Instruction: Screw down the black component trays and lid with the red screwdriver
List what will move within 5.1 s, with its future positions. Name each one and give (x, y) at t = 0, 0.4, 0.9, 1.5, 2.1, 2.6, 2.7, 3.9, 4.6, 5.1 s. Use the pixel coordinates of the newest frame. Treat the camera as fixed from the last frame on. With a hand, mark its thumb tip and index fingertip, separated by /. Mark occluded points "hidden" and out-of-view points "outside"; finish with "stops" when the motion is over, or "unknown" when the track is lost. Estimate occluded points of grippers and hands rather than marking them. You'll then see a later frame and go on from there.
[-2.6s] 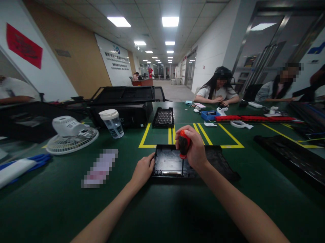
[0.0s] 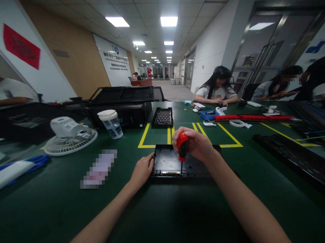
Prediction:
right hand: (186, 133)/(179, 138) (188, 140)/(181, 144) (191, 139)/(184, 141) (189, 139)/(186, 138) (184, 140)/(189, 140) (183, 139)/(191, 140) (183, 139)/(191, 140) (180, 139)/(187, 136) (184, 134)/(186, 139) (189, 130)/(185, 138)

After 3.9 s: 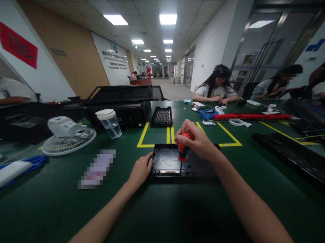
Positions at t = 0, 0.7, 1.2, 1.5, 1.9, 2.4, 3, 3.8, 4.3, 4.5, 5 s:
right hand: (177, 138)/(185, 135) (181, 134)/(183, 138) (186, 129)/(182, 137) (185, 131)/(181, 138) (184, 132)/(178, 138) (183, 132)/(178, 138) (183, 133)/(178, 138) (182, 133)/(178, 138) (182, 133)/(177, 138) (181, 133)/(178, 138) (182, 134)/(183, 137)

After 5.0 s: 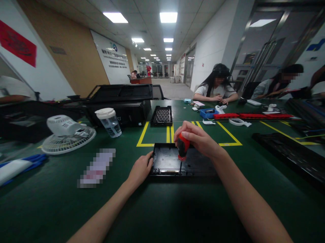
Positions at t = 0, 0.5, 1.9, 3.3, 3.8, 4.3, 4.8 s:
right hand: (182, 134)/(183, 136) (180, 134)/(184, 136) (178, 134)/(189, 134) (181, 140)/(181, 146) (186, 133)/(182, 144) (184, 134)/(177, 141) (183, 132)/(176, 139)

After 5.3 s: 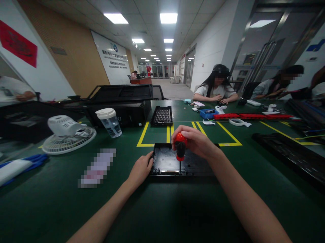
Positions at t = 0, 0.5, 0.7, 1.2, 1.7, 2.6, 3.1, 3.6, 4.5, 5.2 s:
right hand: (182, 134)/(176, 138) (181, 135)/(177, 138) (181, 134)/(177, 137) (179, 133)/(176, 136) (178, 134)/(175, 136) (178, 134)/(176, 137) (177, 134)/(175, 137) (177, 134)/(175, 137) (178, 135)/(183, 138) (177, 135)/(185, 138)

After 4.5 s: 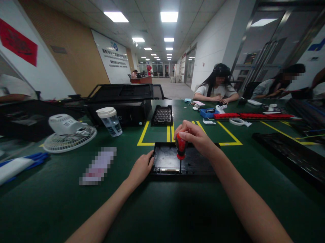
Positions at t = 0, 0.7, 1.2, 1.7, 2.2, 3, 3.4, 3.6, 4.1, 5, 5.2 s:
right hand: (179, 134)/(184, 136) (178, 133)/(186, 136) (178, 132)/(186, 136) (180, 129)/(191, 135) (178, 130)/(182, 131) (180, 137)/(181, 142) (183, 136)/(177, 142) (181, 136)/(178, 138) (183, 136)/(182, 137) (182, 134)/(187, 135) (181, 133)/(187, 135)

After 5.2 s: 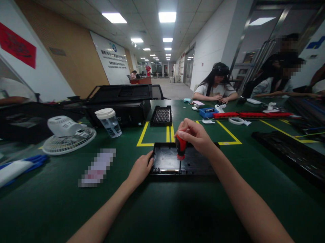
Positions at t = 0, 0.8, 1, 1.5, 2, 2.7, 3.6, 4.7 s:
right hand: (178, 133)/(185, 135) (178, 131)/(186, 135) (178, 131)/(187, 136) (178, 129)/(187, 136) (179, 129)/(188, 137) (177, 131)/(172, 133) (183, 133)/(178, 141) (186, 133)/(186, 133)

